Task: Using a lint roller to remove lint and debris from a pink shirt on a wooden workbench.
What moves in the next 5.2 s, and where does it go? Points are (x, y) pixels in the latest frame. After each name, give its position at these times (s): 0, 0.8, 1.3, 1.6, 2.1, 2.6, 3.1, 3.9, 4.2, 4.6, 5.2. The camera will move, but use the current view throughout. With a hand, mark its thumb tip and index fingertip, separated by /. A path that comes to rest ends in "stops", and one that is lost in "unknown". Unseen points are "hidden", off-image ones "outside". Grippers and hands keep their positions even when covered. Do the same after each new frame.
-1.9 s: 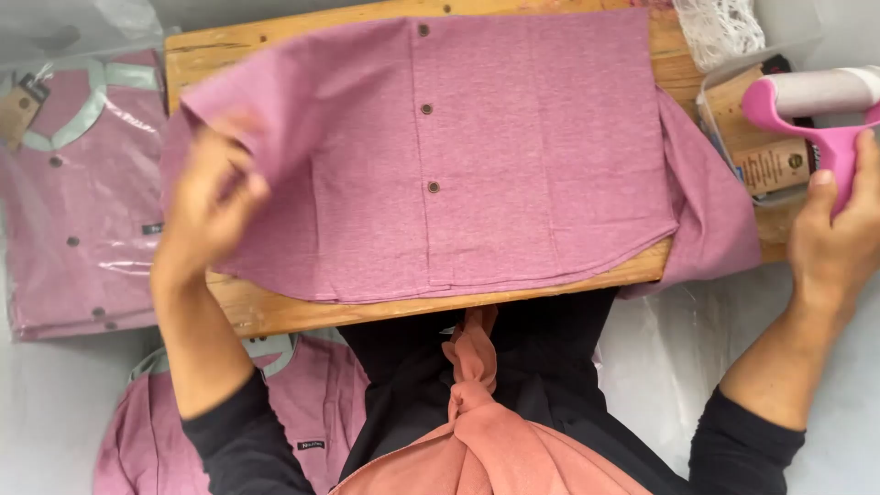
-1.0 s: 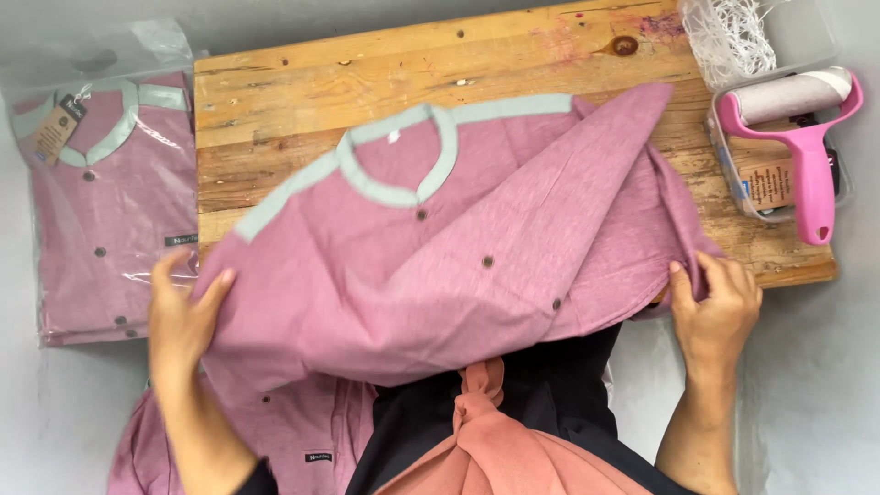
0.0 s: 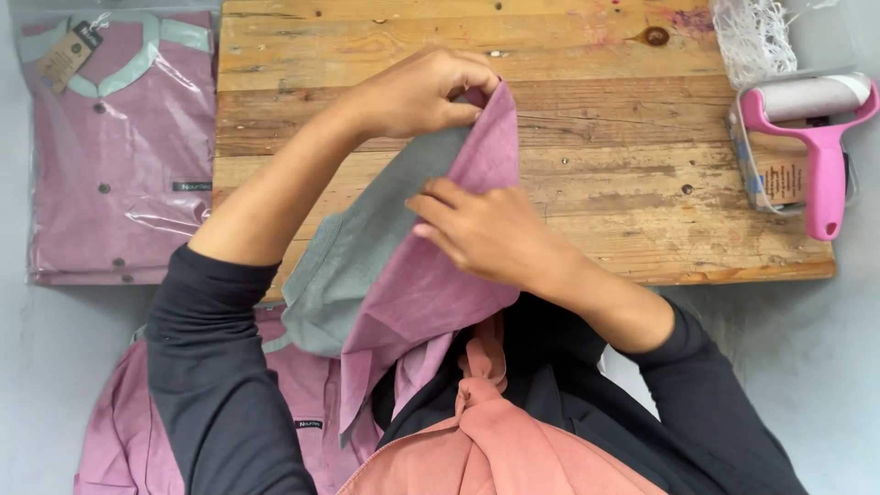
pink shirt with grey-green trim: (406, 282) (262, 342) (285, 205) (336, 188) (322, 193) (327, 200) (323, 191) (330, 207) (329, 205) stops
pink lint roller: (817, 132) (817, 132) (817, 132) (817, 132) (817, 132) (620, 114) (427, 96) (362, 109) (616, 132) (431, 140) (573, 153)
right hand: (416, 230)/(413, 200) (465, 247)/(504, 246) (708, 194)/(723, 188) (763, 204)/(795, 188) (714, 151)/(727, 147) unknown

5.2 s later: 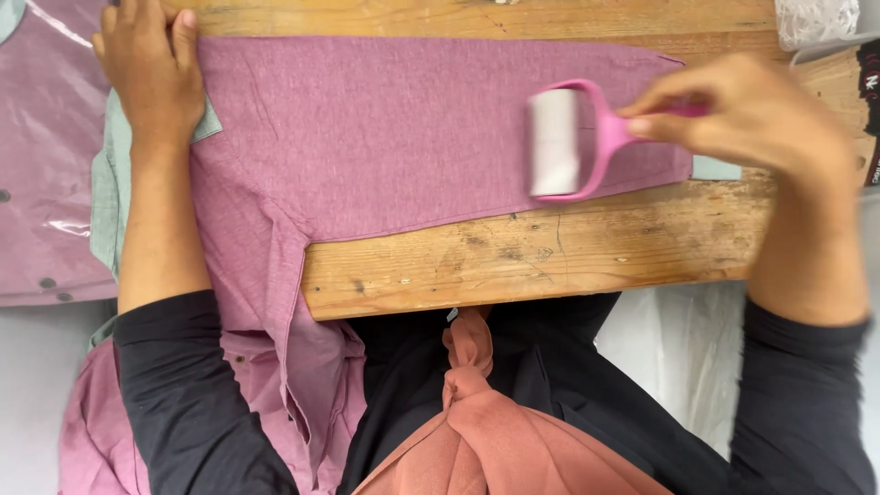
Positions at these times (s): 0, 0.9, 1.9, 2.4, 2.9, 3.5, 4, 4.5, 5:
pink shirt with grey-green trim: (291, 190) (287, 187) hidden hidden hidden (292, 181) (277, 178) (280, 180) (284, 180)
pink lint roller: (591, 138) (680, 126) (515, 156) (247, 90) (288, 86) (692, 127) (562, 64) (479, 43) (559, 43)
right hand: (623, 133)/(619, 126) (713, 115)/(711, 119) (586, 213)/(546, 149) (321, 119)/(279, 83) (365, 129)/(317, 88) (715, 126)/(715, 125) (575, 74)/(567, 62) (521, 47)/(497, 25) (591, 51)/(579, 38)

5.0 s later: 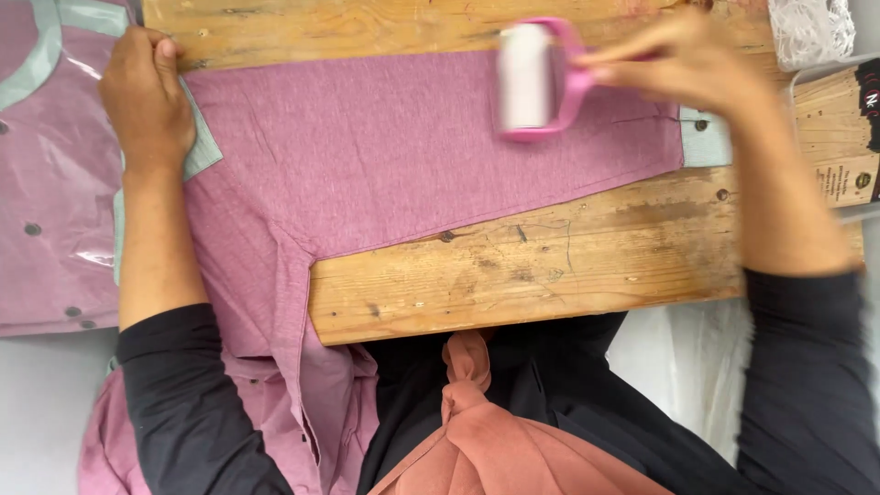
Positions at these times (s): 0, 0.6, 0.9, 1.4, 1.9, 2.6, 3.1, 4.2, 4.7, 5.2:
pink shirt with grey-green trim: (296, 206) (277, 226) (294, 209) (256, 234) (298, 204) (294, 210) (292, 202) (287, 198) stops
pink lint roller: (561, 76) (346, 167) (624, 127) (331, 200) (568, 134) (699, 126) (214, 111) (604, 185) (531, 92) outside
left hand: (163, 36)/(170, 56) (167, 36)/(168, 50) (170, 37)/(167, 52) (172, 33)/(168, 49) (176, 37)/(167, 51) (174, 43)/(168, 54) (152, 37)/(172, 52) (152, 40)/(148, 39) (150, 40)/(146, 43) (139, 45)/(140, 80)
right hand: (592, 81)/(580, 69) (366, 154)/(348, 144) (663, 131)/(639, 113) (355, 183)/(334, 173) (600, 130)/(583, 117) (739, 122)/(707, 104) (270, 103)/(246, 81) (614, 187)/(587, 161) (517, 102)/(497, 81) (860, 213)/outside

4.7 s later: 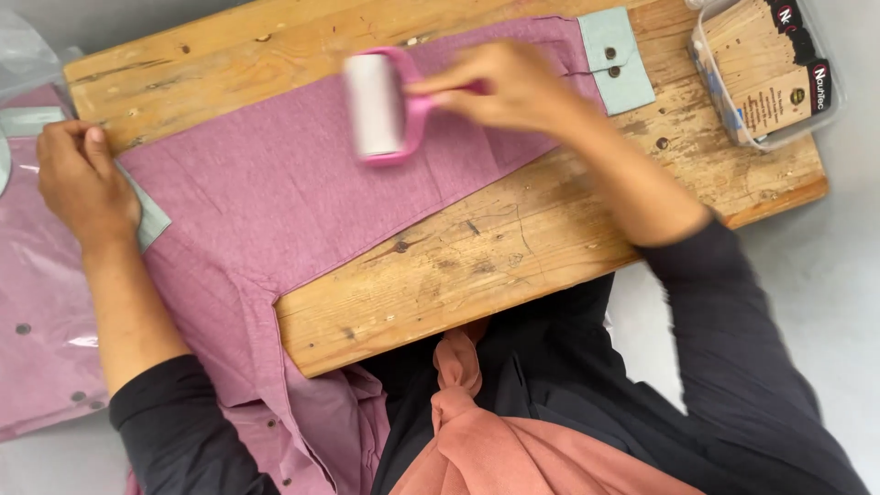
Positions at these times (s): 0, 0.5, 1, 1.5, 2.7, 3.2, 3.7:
pink shirt with grey-green trim: (254, 247) (256, 250) (381, 328) (525, 326) (547, 342) (576, 340) (620, 195)
pink lint roller: (406, 103) (809, 90) (787, 144) (787, 144) (787, 144) (787, 144) hidden
left hand: (90, 130)/(88, 133) (80, 137)/(91, 168) (438, 402)/(398, 424) (386, 369)/(352, 352) (460, 393)/(471, 365) (363, 420)/(349, 401) (173, 231)/(173, 243)
right hand: (431, 107)/(409, 92) (803, 134)/(838, 92) (538, 244)/(533, 190) (634, 278)/(617, 266) (660, 235)/(659, 233) unknown

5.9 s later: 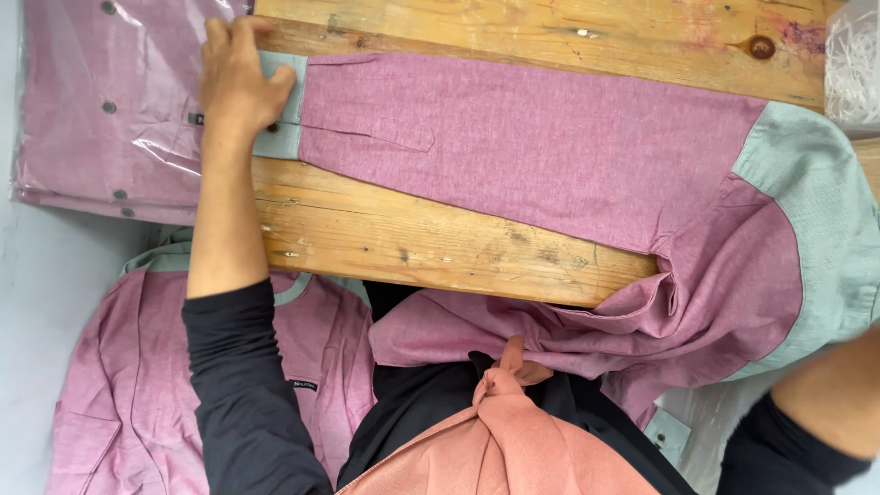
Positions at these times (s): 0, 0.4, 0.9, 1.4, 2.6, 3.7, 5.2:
pink shirt with grey-green trim: (674, 227) (686, 207) (606, 209) (660, 222) (671, 288) (709, 226) (644, 246)
pink lint roller: hidden (356, 30) (413, 36) (603, 89) (576, 163) (496, 107) (681, 74)
left hand: (285, 67)/(267, 40) (283, 29)/(272, 42) (295, 25)/(275, 49) (290, 22)/(264, 42) (266, 38)/(253, 13) (267, 33)/outside (259, 36)/(247, 14)
right hand: (841, 174)/(812, 152) (387, 42)/(381, 24) (444, 43)/(432, 40) (629, 117)/(628, 91) (600, 177)/(584, 171) (500, 123)/(487, 113) (681, 95)/(673, 79)

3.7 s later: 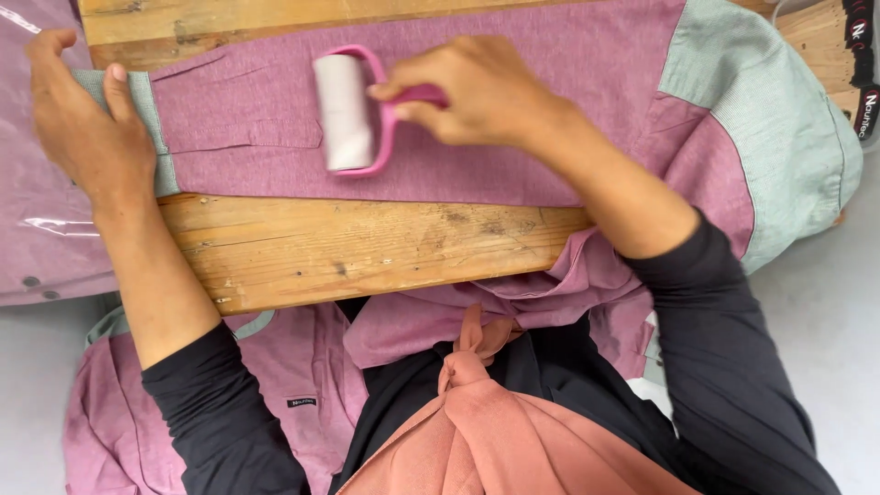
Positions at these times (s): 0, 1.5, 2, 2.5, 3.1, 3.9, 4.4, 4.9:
pink shirt with grey-green trim: (660, 158) (601, 191) (604, 184) (609, 163) (584, 183) (595, 187) (600, 165) (601, 224)
pink lint roller: (374, 107) (573, 16) (683, 36) (201, 96) (495, 78) (667, 78) (284, 141) (536, 159)
left hand: (114, 70)/(71, 39) (110, 74)/(82, 54) (102, 80)/(68, 53) (96, 91)/(75, 52) (59, 49)/outside (111, 82)/(69, 64) (72, 64)/(51, 57) (42, 58)/(25, 63)
right hand: (402, 109)/(385, 101) (596, 24)/(585, 4) (708, 51)/(694, 13) (253, 122)/(208, 98) (520, 85)/(495, 67) (691, 89)/(659, 62) (324, 155)/(292, 141) (568, 171)/(534, 160)

